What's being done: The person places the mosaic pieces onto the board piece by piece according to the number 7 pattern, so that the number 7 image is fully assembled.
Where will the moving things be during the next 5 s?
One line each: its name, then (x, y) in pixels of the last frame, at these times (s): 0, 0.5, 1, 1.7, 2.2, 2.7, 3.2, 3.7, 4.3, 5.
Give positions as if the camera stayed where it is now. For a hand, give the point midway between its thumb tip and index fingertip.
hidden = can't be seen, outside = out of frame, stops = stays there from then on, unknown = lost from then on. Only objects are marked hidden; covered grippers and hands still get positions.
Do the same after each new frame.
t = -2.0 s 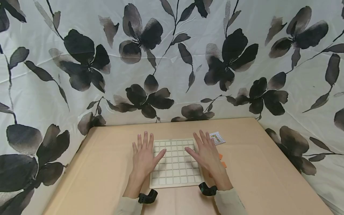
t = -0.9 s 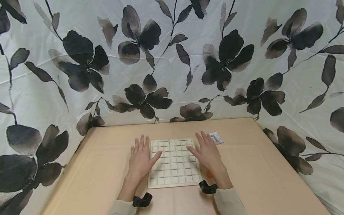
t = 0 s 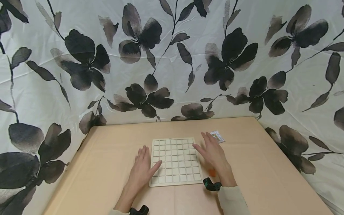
left hand: (152, 155) (153, 162) (155, 169) unknown
right hand: (197, 139) (201, 140) (208, 140) (208, 142) (208, 146) (208, 151) (208, 153) (211, 156) (213, 159) (213, 161)

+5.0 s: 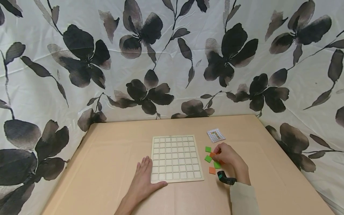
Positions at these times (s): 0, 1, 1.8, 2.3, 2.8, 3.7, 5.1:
orange square mosaic tile: (213, 155) (211, 147) (196, 147) (189, 144) (183, 145) (172, 147) (167, 148)
right hand: (213, 158) (210, 149) (196, 148) (188, 145) (182, 145) (171, 146) (166, 147)

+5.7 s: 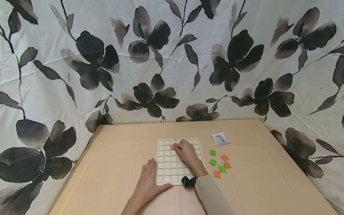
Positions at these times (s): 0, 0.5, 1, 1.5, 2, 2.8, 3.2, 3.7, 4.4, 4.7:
right hand: (172, 147) (173, 147) (173, 147) (172, 150) (175, 150) (180, 148) (184, 147) (187, 147) (191, 147) (194, 146)

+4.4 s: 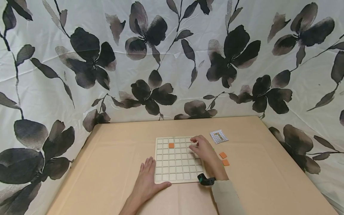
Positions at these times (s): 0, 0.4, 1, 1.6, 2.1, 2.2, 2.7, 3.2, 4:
right hand: (189, 144) (192, 144) (196, 144) (198, 144) (202, 144) (202, 145) (205, 147) (207, 148) (209, 149)

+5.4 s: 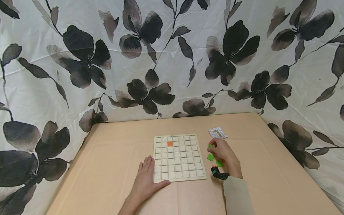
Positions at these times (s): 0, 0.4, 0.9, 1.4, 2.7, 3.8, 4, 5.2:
green square mosaic tile: (211, 146) (210, 144) (208, 142) (207, 142) (201, 142) (198, 141) (197, 141) (189, 140)
right hand: (208, 149) (208, 147) (205, 143) (205, 142) (200, 143) (196, 142) (196, 142) (187, 140)

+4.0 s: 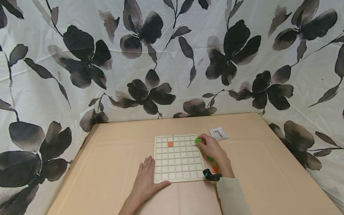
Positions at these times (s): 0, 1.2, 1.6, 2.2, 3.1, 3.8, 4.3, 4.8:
green square mosaic tile: (198, 141) (189, 140) (186, 141) (181, 143) (177, 143) stops
right hand: (197, 142) (188, 140) (185, 141) (180, 143) (177, 143) stops

